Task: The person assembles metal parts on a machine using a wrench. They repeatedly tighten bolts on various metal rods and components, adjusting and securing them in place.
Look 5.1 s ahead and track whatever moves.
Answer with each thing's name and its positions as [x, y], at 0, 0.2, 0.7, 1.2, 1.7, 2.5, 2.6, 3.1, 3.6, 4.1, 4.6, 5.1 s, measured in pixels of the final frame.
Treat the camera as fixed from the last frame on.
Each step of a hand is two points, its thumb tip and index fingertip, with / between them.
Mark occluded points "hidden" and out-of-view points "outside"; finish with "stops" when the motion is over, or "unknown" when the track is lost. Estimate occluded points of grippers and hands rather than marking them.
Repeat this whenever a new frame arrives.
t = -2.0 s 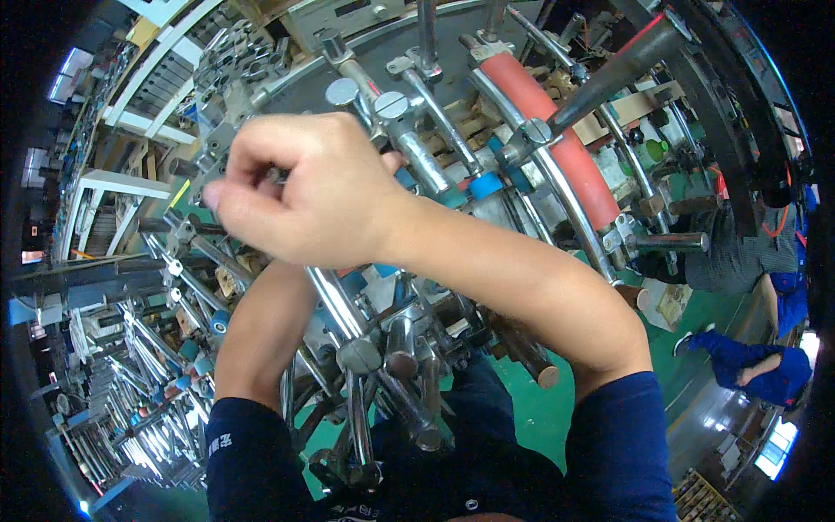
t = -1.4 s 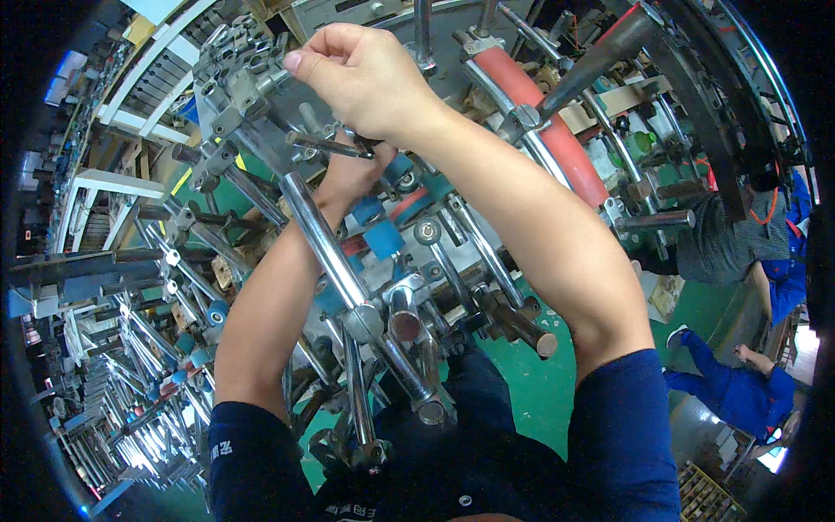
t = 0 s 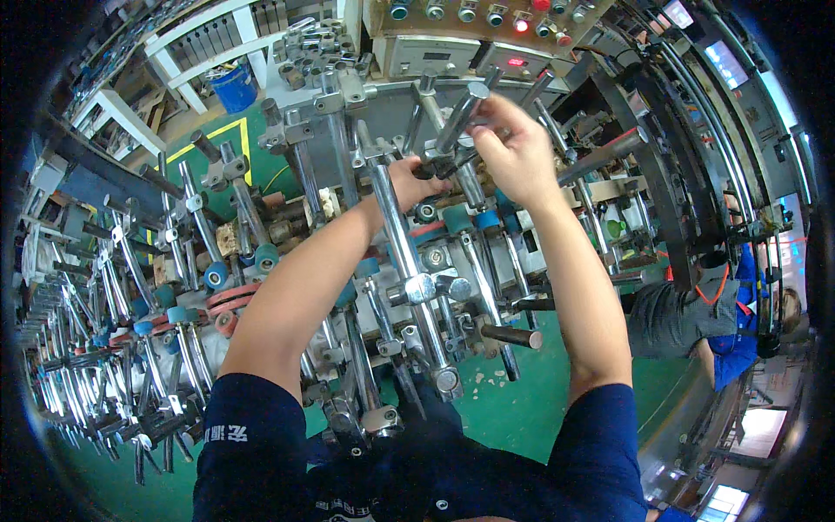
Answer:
black L-shaped hex wrench: [459, 162] [451, 159] [456, 150] [449, 174] [461, 269] [471, 401] [456, 407] [438, 389] [432, 420] [431, 403] [437, 415] [453, 430]
left hand: [445, 183]/[431, 172] [439, 186]/[429, 176] [442, 179]/[431, 169] [443, 183]/[436, 175] [375, 242]/[370, 214] [238, 449]/[256, 446] [238, 446]/[257, 447] [297, 455]/[292, 454] [332, 462]/[319, 460] [276, 441]/[258, 438] [345, 429]/[297, 406] [326, 366]/[341, 346]
right hand: [477, 129]/[463, 95] [476, 120]/[472, 119] [489, 122]/[495, 114] [447, 169]/[484, 153] [448, 173]/[485, 146] [481, 411]/[483, 416] [460, 417]/[466, 421] [439, 403]/[455, 411] [429, 407]/[441, 412] [429, 414]/[440, 417] [440, 431]/[443, 421] [458, 448]/[457, 433]

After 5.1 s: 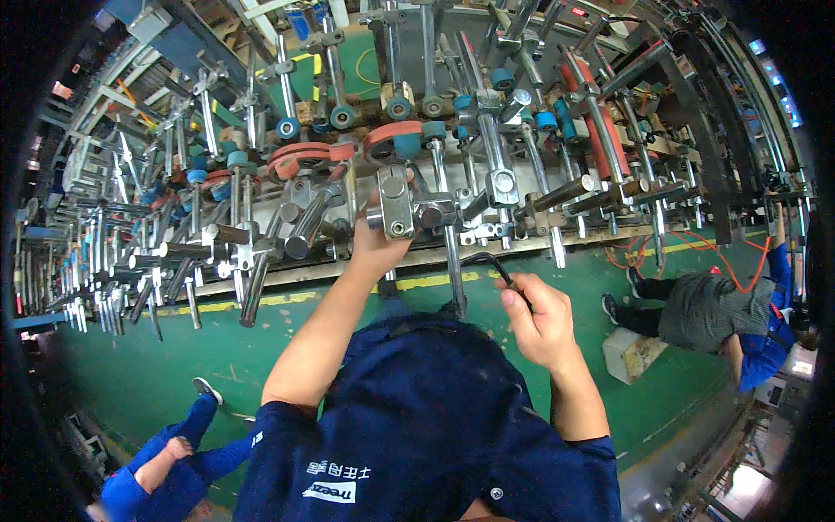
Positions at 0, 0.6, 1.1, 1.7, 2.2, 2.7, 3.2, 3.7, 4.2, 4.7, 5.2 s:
black L-shaped hex wrench: [502, 271] [488, 193] [476, 185] [456, 180] [447, 190] [457, 190] [496, 194] [476, 189] [474, 184] [475, 188] [508, 195]
steel rod with teal roller: [420, 185] [432, 203] [436, 204] [438, 198] [435, 194] [441, 195] [437, 196] [435, 205] [429, 212] [442, 235] [444, 225]
left hand: [385, 191]/[404, 177] [433, 222]/[431, 178] [434, 226]/[432, 178] [415, 164]/[414, 155] [419, 161]/[424, 156] [427, 161]/[427, 155] [426, 160]/[426, 156] [421, 165]/[420, 159] [420, 165]/[419, 163] [427, 167]/[428, 165] [427, 168]/[427, 164]
right hand: [504, 295]/[505, 279] [507, 220]/[500, 186] [506, 207]/[503, 186] [491, 205]/[500, 197] [474, 216]/[490, 211] [482, 226]/[492, 208] [531, 212]/[527, 195] [507, 193]/[514, 180] [486, 191]/[517, 172] [497, 192]/[519, 189] [494, 222]/[498, 185]

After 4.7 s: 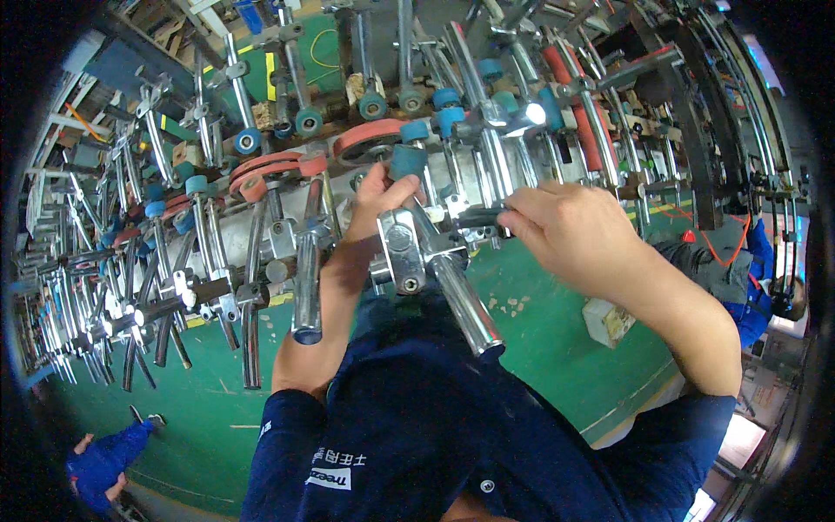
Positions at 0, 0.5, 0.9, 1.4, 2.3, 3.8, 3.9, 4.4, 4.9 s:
black L-shaped hex wrench: [483, 218] [534, 247] [461, 222] [520, 255] [589, 298] [539, 332] [546, 323] [580, 278] [599, 128]
steel rod with teal roller: [441, 257] [440, 245] [452, 249] [416, 222] [419, 242] stops
left hand: [412, 175]/[410, 169] [411, 174]/[408, 167] [415, 178]/[409, 166] [401, 170]/[400, 160] [362, 233]/[363, 218] [529, 340]/[530, 320] [520, 337]/[520, 313] [499, 311]/[490, 280] [546, 240]/[510, 192]
right hand: [509, 225]/[530, 216] [521, 279]/[521, 231] [503, 392]/[475, 351] [436, 380]/[432, 357] [568, 389]/[566, 373] [555, 344]/[547, 331] [557, 333]/[549, 322] [592, 284]/[583, 270] [614, 138]/[600, 125]

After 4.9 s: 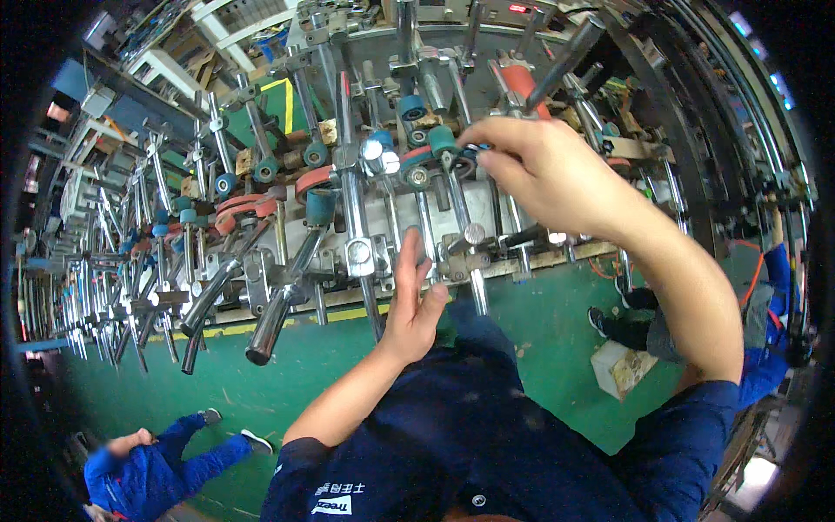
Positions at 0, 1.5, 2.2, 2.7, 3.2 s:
black L-shaped hex wrench: [470, 150] hidden [394, 154] [398, 155] [413, 140]
left hand: [442, 285]/[409, 233] [408, 188]/[375, 169] [392, 187]/[380, 168] [388, 192]/[369, 170] [404, 173]/[385, 154]
right hand: [490, 159]/[477, 147] [416, 158]/[432, 154] [410, 158]/[413, 143] [408, 158]/[407, 146] [412, 145]/[411, 136]

